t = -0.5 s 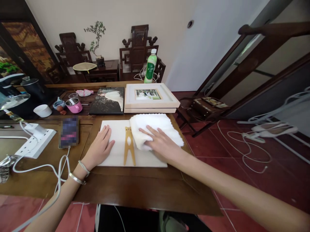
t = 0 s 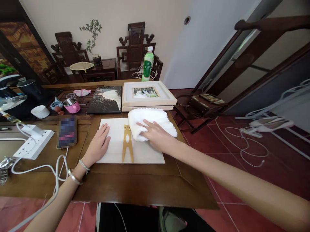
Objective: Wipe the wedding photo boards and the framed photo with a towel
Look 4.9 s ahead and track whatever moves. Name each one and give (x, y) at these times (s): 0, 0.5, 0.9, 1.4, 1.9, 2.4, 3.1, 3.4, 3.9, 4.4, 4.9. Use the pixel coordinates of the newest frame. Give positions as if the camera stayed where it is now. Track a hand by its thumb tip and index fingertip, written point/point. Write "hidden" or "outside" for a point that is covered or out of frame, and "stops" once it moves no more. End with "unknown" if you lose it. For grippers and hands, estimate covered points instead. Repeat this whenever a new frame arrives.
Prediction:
white fluffy towel: (151, 123) (161, 143) (153, 121) (161, 144) (150, 120) (159, 145) (150, 160) (143, 130) (143, 153) (135, 127) (140, 155)
right hand: (154, 136)/(140, 138) (164, 159)/(146, 161) (158, 134)/(143, 135) (163, 163)/(145, 163) (148, 135)/(138, 133) (159, 164)/(141, 161) (154, 180)/(133, 175) (146, 146)/(127, 142) (135, 176)/(125, 171) (134, 140)/(121, 139) (126, 174)/(123, 173)

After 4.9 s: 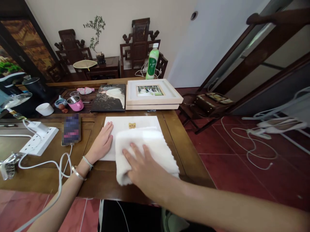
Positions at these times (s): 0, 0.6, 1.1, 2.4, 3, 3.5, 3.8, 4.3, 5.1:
white fluffy towel: (145, 154) (136, 121) (141, 151) (124, 118) (153, 120) (161, 132) (166, 145) (157, 116) (161, 128)
right hand: (131, 172)/(128, 171) (131, 133)/(122, 133) (133, 171)/(125, 168) (120, 125)/(114, 128) (149, 122)/(142, 125) (162, 151)/(148, 150) (166, 165)/(150, 163) (159, 128)/(147, 129) (168, 141)/(153, 145)

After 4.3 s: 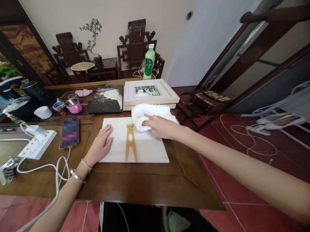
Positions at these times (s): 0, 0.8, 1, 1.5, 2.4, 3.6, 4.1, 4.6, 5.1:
white fluffy towel: (154, 117) (158, 129) (153, 117) (168, 164) (165, 154) (142, 139) (143, 138) (133, 128) (138, 161)
right hand: (156, 128)/(145, 130) (164, 142)/(151, 145) (156, 129)/(143, 130) (160, 187)/(155, 187) (164, 175)/(150, 173) (137, 159)/(128, 155) (133, 155)/(129, 155) (130, 142)/(122, 141) (119, 177)/(121, 176)

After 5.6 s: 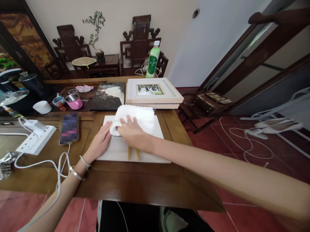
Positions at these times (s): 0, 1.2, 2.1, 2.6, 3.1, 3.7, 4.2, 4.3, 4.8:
white fluffy towel: (134, 121) (119, 118) (169, 154) (156, 115) (174, 162) (159, 124) (167, 148) (162, 131) (163, 133)
right hand: (125, 133)/(118, 130) (114, 120)/(110, 125) (173, 168)/(152, 172) (159, 124)/(146, 127) (177, 175)/(160, 181) (162, 140)/(148, 140) (173, 168)/(155, 168) (167, 147)/(150, 148) (164, 152)/(148, 151)

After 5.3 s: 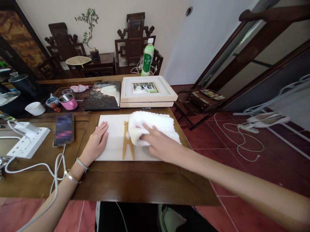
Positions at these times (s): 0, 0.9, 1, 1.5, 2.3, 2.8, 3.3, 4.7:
white fluffy towel: (153, 128) (143, 130) (140, 121) (141, 151) (129, 127) (132, 136) (119, 141) (154, 117)
left hand: (109, 133)/(111, 125) (109, 133)/(111, 126) (109, 133)/(111, 126) (108, 133)/(111, 126) (107, 134)/(111, 125) (107, 134)/(111, 125) (91, 126)/(97, 118) (109, 137)/(111, 126)
right hand: (155, 145)/(136, 140) (141, 146)/(128, 143) (138, 135)/(124, 132) (127, 171)/(124, 169) (119, 142)/(115, 140) (124, 152)/(117, 149) (109, 160)/(108, 158) (155, 123)/(144, 125)

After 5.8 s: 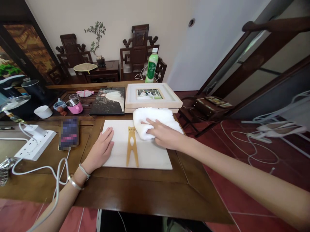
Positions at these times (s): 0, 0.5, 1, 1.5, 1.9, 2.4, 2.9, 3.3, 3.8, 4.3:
white fluffy towel: (156, 123) (173, 168) (161, 135) (162, 142) (161, 141) (151, 129) (146, 170) (140, 126) (143, 146) (144, 158)
right hand: (160, 137)/(146, 137) (171, 194)/(157, 191) (160, 155)/(147, 155) (167, 163)/(151, 164) (160, 162)/(146, 160) (151, 145)/(134, 138) (138, 197)/(130, 191) (139, 141)/(127, 140) (140, 164)/(130, 162) (132, 180)/(127, 176)

